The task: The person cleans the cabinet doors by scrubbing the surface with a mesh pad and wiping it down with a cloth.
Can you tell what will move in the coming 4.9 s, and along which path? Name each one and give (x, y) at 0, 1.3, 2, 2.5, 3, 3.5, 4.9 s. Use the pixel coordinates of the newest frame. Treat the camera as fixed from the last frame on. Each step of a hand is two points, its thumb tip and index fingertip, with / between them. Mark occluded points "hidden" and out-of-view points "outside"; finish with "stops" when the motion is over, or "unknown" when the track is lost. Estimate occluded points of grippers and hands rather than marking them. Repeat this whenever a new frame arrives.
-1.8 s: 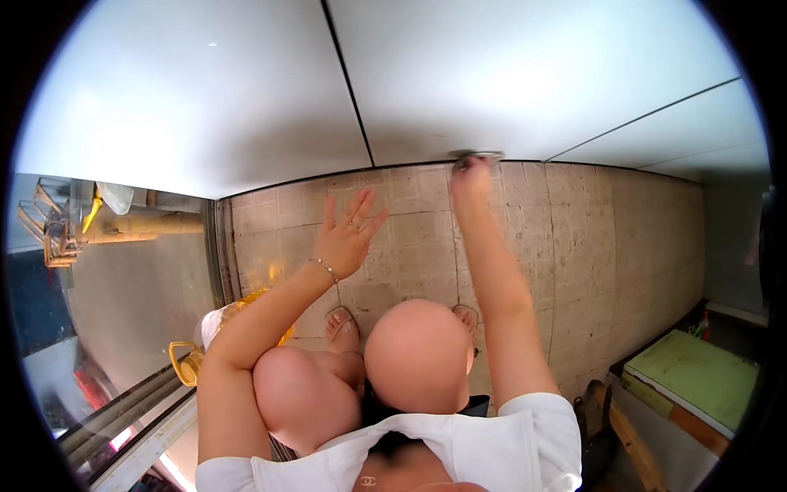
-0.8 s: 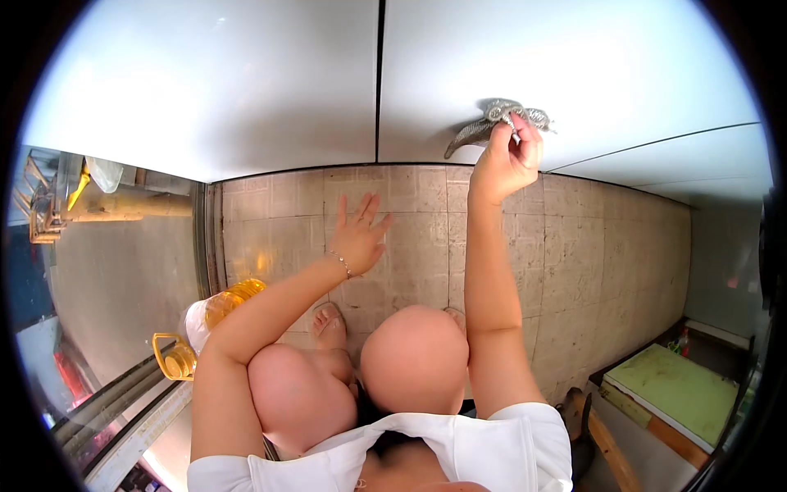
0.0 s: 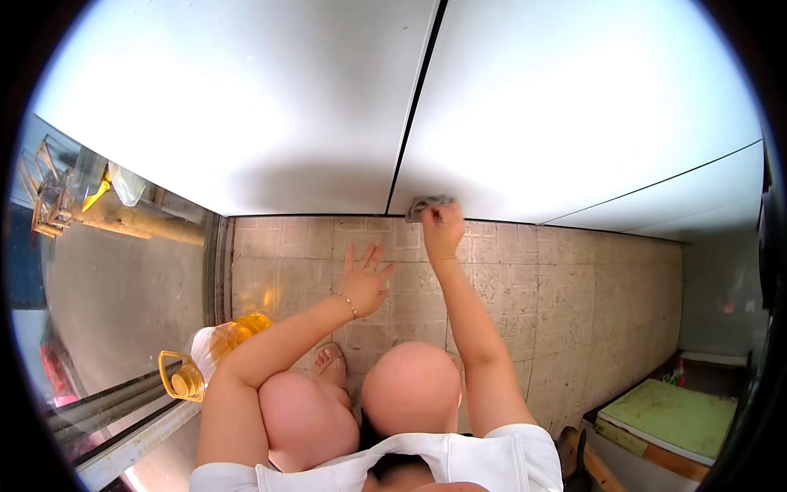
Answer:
silver mesh scrubbing pad: (429, 205) (421, 234) (445, 203) (444, 209) (452, 215) (479, 209) (534, 199)
left hand: (384, 293)/(392, 264) (409, 226)/(413, 231) (434, 197)/(433, 200) (432, 208)/(428, 211) (443, 213)/(437, 218) (472, 205)/(465, 212) (521, 201)/(513, 206)
right hand: (431, 207)/(431, 204) (441, 222)/(436, 227) (452, 197)/(455, 204) (450, 206)/(452, 212) (456, 215)/(457, 221) (480, 210)/(480, 217) (535, 203)/(530, 206)

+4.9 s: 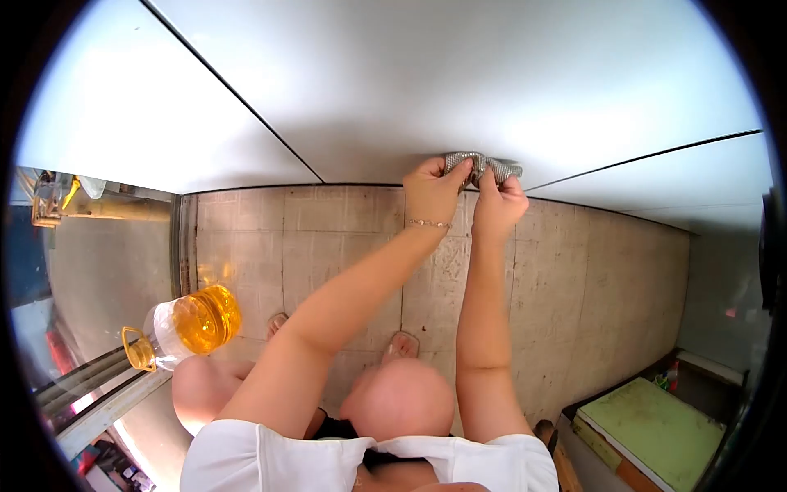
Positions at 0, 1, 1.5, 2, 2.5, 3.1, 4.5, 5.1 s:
silver mesh scrubbing pad: (482, 166) (527, 175) (505, 187) (531, 172) (497, 200) (469, 178) (433, 157) (392, 179)
left hand: (462, 168)/(454, 174) (503, 180)/(503, 171) (498, 200)/(505, 184) (517, 198)/(533, 167) (459, 211)/(453, 196) (404, 223)/(405, 216) (364, 247)/(368, 242) (331, 266)/(339, 262)
right hand: (483, 171)/(477, 174) (523, 174)/(518, 179) (506, 184)/(503, 190) (524, 172)/(520, 181) (524, 198)/(520, 194) (429, 184)/(444, 177) (387, 180)/(409, 151) (363, 200)/(377, 175)

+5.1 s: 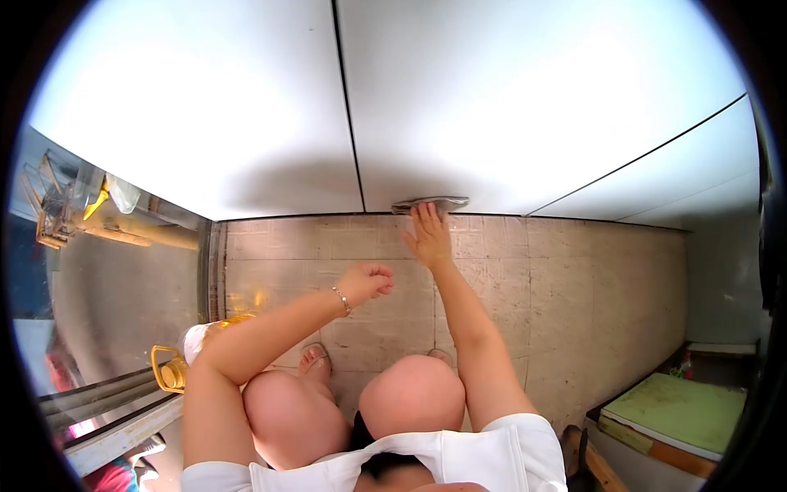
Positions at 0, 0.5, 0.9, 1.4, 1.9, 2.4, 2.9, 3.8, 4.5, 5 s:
silver mesh scrubbing pad: (430, 204) (396, 193) (504, 211) (474, 211) (483, 203) (446, 203) (450, 191) (421, 212) (420, 219) (362, 223)
left hand: (386, 279)/(391, 277) (365, 273)/(371, 271) (363, 258)/(368, 256) (363, 252)/(367, 250) (357, 253)/(361, 250) (365, 253)/(368, 249) (370, 253)/(375, 252) (303, 211)/(309, 205) (306, 216)/(313, 217) (291, 232)/(297, 232)
right hand: (405, 224)/(418, 201) (359, 213)/(379, 186) (502, 209)/(505, 210) (464, 214)/(467, 209) (481, 202)/(487, 206) (428, 208)/(447, 204) (438, 199)/(466, 189) (437, 207)/(428, 198) (434, 219)/(429, 212) (357, 235)/(359, 222)

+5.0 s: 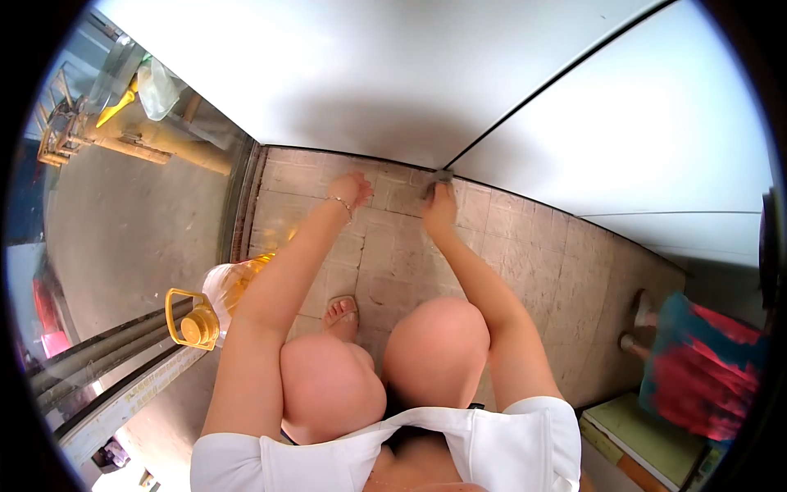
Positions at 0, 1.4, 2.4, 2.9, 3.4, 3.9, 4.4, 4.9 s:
silver mesh scrubbing pad: (438, 182) (372, 168) (500, 216) (473, 231) (498, 238) (527, 202) (471, 187) (426, 165)
left hand: (361, 174)/(364, 175) (347, 172)/(351, 170) (408, 186)/(408, 183) (463, 215)/(455, 214) (490, 241)/(484, 235) (455, 221)/(454, 220) (409, 187)/(412, 186) (368, 182)/(377, 180)
right hand: (430, 193)/(435, 180) (376, 182)/(372, 167) (516, 223)/(515, 204) (505, 242)/(497, 226) (516, 239)/(520, 231) (533, 199)/(536, 197) (478, 184)/(480, 183) (430, 163)/(437, 161)

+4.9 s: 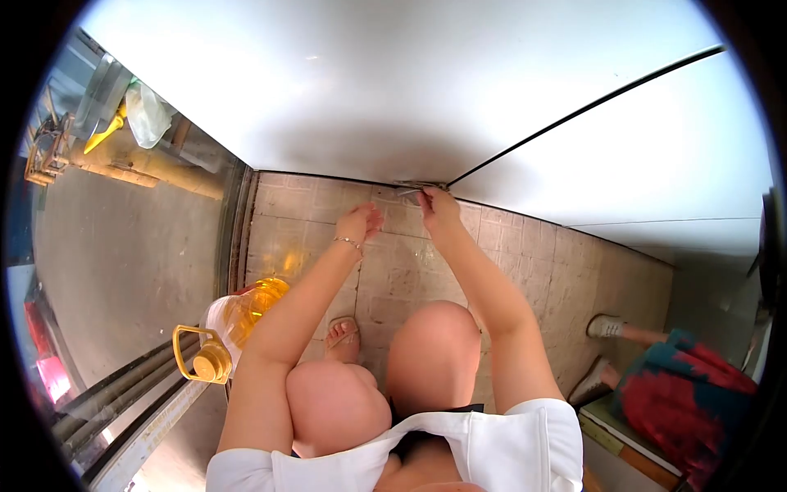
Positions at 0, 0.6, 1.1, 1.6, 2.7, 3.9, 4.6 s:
silver mesh scrubbing pad: (422, 188) (438, 185) (637, 68) hidden outside (717, 259) (631, 270)
left hand: (366, 208)/(374, 205) (364, 205)/(370, 203) (386, 185)/(392, 183) (366, 148)/(378, 142) (291, 225)/(298, 211) unknown
right hand: (425, 186)/(432, 184) (424, 195)/(420, 189) (593, 91)/(599, 54) outside (441, 1)/outside (725, 257)/(740, 238) (655, 262)/(655, 247)

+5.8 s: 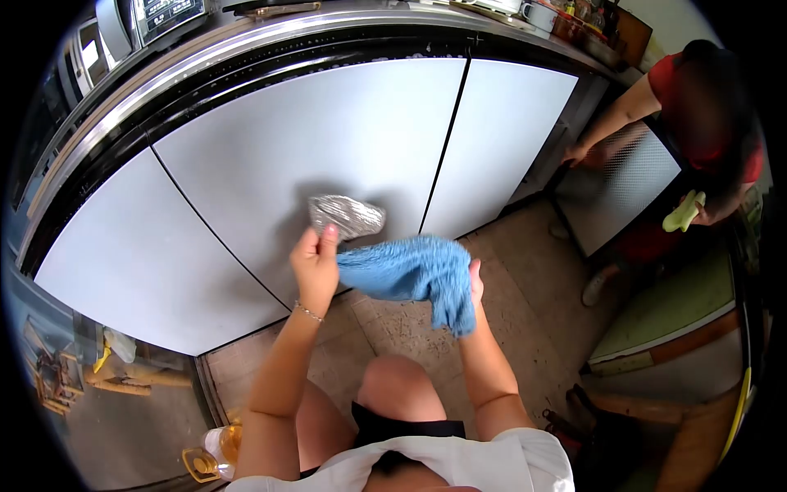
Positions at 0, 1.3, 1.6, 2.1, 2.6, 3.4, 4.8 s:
silver mesh scrubbing pad: (346, 216) (262, 279) (269, 273) (253, 284) (227, 297) (155, 347) (166, 384)
fluffy blue cloth: (416, 276) (244, 113) (434, 76) (425, 175) (457, 130) (83, 242) (156, 306)
left hand: (330, 227)/(332, 236) (256, 292)/(264, 295) (262, 282)/(270, 287) (247, 293)/(254, 295) (220, 307)/(228, 309) (154, 358)/(162, 358) (158, 356)/(154, 340)
right hand: (477, 258)/(435, 249) (243, 142)/(239, 128) (415, 62)/(446, 52) (433, 143)/(457, 143) (451, 103)/(475, 103) (70, 277)/(58, 263) (118, 281)/(117, 295)

